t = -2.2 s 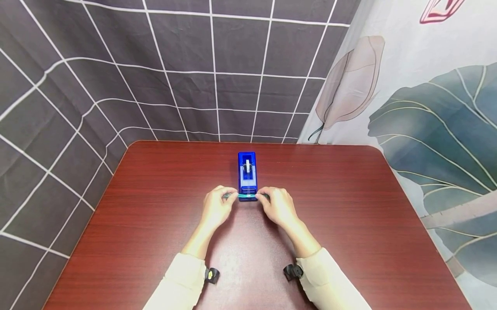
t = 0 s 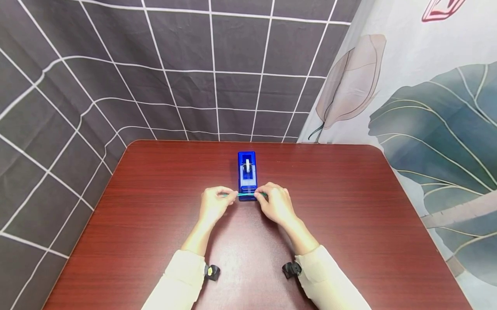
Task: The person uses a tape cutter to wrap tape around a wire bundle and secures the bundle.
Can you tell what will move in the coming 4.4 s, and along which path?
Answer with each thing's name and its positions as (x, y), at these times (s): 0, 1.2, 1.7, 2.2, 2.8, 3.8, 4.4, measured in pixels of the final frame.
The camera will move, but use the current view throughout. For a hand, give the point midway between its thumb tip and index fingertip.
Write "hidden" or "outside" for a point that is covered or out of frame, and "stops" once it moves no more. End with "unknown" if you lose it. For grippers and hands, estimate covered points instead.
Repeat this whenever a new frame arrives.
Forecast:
left hand: (238, 193) (241, 185) (250, 183) (251, 184) (251, 184) (251, 184) (248, 181)

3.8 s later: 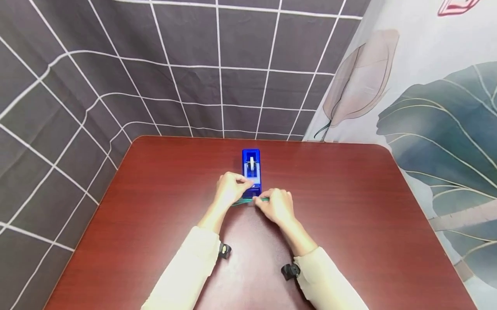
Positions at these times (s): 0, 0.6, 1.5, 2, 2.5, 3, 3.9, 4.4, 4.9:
left hand: (255, 182) (252, 179) (252, 193) (251, 197) stops

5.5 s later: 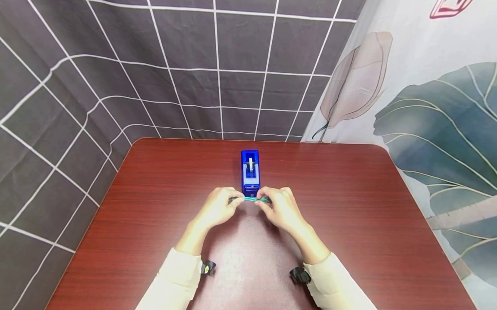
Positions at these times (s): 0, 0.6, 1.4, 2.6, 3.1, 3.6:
green wire bundle: (250, 199) (249, 199) (249, 200) (251, 212) stops
left hand: (247, 199) (247, 200) (244, 200) (241, 213) (239, 213) (240, 209)
right hand: (260, 202) (256, 201) (260, 203) (264, 214) stops

